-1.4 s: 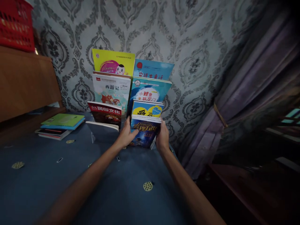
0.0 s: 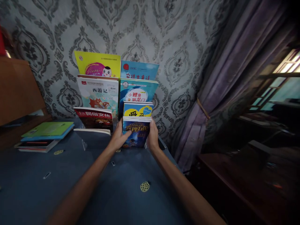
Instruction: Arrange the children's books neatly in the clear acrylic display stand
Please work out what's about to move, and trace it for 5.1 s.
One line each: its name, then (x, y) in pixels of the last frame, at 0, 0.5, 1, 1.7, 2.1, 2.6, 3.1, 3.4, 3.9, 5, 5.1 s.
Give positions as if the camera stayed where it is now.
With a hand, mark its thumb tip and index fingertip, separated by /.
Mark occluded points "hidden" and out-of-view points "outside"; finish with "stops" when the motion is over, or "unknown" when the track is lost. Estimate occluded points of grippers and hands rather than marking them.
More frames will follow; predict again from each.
left hand: (131, 130)/(125, 116) (131, 130)/(124, 115) (129, 128)/(121, 113) (131, 127)/(124, 113) (131, 127)/(123, 113) (131, 128)/(123, 114) (130, 127)/(123, 113) (130, 132)/(120, 116) (128, 155)/(122, 135) (125, 154)/(122, 135) (126, 151)/(122, 132)
right hand: (152, 121)/(148, 115) (152, 121)/(148, 115) (155, 117)/(150, 111) (127, 109)/(127, 102) (128, 109)/(127, 104) (129, 110)/(128, 105) (131, 109)/(128, 103) (133, 108)/(127, 103) (152, 132)/(154, 124) (145, 149)/(147, 139) (145, 149)/(147, 138)

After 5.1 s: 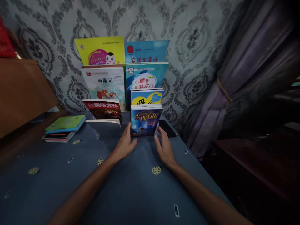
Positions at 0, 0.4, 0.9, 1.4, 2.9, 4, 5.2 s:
gray notebook: (105, 128) (105, 128) (105, 128) (106, 127) (104, 127) (105, 125) (28, 59)
left hand: (136, 140)/(131, 122) (139, 135)/(131, 117) (131, 143)/(132, 126) (88, 124)/(85, 115) (98, 107)/(97, 110) (87, 118)/(86, 110) (12, 59)/(1, 56)
right hand: (155, 136)/(157, 126) (156, 135)/(157, 126) (150, 140)/(147, 131) (122, 131)/(120, 123) (122, 133)/(119, 125) (118, 122)/(116, 122) (120, 112)/(117, 103)

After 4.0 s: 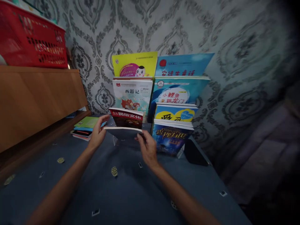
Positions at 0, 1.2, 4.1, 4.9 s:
gray notebook: (125, 134) (76, 72) (128, 108) hidden
left hand: (109, 125)/(109, 116) (68, 74)/(61, 72) (109, 103)/(117, 109) (118, 112)/(119, 113)
right hand: (138, 134)/(135, 134) (142, 125)/(140, 116) (139, 127)/(145, 111) (141, 115)/(139, 110)

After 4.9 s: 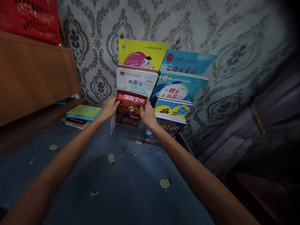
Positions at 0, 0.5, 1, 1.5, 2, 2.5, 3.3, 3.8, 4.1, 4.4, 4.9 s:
left hand: (118, 102)/(119, 103) (117, 104)/(116, 103) (117, 103)/(117, 105) (117, 100)/(116, 94) (123, 102)/(129, 94) (122, 103)/(130, 95) (119, 100)/(126, 93) (118, 100)/(124, 94) (116, 100)/(123, 94) (111, 104)/(118, 98) (114, 112)/(117, 104)
right hand: (141, 108)/(139, 103) (136, 110)/(144, 95) (134, 115)/(140, 103) (134, 114)/(140, 102) (134, 115)/(139, 103) (134, 108)/(137, 96) (136, 107)/(139, 96) (137, 108)/(136, 97) (136, 109)/(136, 97) (133, 119)/(130, 108) (133, 129)/(132, 118)

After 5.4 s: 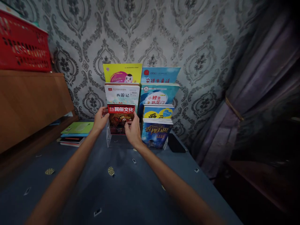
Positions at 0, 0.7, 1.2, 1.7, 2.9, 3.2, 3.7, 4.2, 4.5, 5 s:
left hand: (109, 114)/(109, 109) (108, 106)/(110, 111) (106, 109)/(110, 111) (106, 107)/(111, 111) (111, 109)/(115, 108) (111, 107)/(114, 108) (109, 106)/(112, 109) (112, 103)/(112, 105) (112, 102)/(112, 107) (114, 109)/(112, 110)
right hand: (127, 123)/(133, 109) (130, 121)/(135, 108) (130, 123)/(134, 112) (130, 125)/(134, 113) (131, 125)/(133, 117) (130, 126)/(133, 117) (131, 125)/(133, 117) (131, 127)/(134, 118) (131, 126)/(134, 116) (130, 126)/(134, 114)

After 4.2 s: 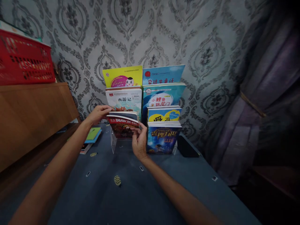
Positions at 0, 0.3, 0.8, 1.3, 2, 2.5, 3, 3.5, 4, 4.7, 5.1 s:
gray notebook: (124, 115) (125, 113) (121, 110) (96, 94) (96, 102) (122, 119) (126, 125) stops
red folk culture book: (123, 128) (123, 127) (124, 126) (124, 123) (126, 125) (118, 110) (118, 110) (118, 110) hidden hidden hidden
left hand: (114, 109)/(114, 111) (113, 108)/(115, 113) (115, 115)/(115, 115) (83, 92)/(85, 95) (80, 102)/(84, 103) (110, 115)/(111, 116) (116, 120)/(114, 125) (116, 117)/(115, 121) (116, 121)/(112, 116) stops
right hand: (135, 132)/(137, 123) (135, 131)/(137, 121) (134, 131)/(137, 118) (132, 130)/(135, 117) (134, 122)/(132, 115) (136, 126)/(136, 118) (136, 134)/(139, 122) (135, 134)/(136, 122) (135, 134)/(135, 124) (136, 135)/(134, 124) (135, 135)/(133, 125)

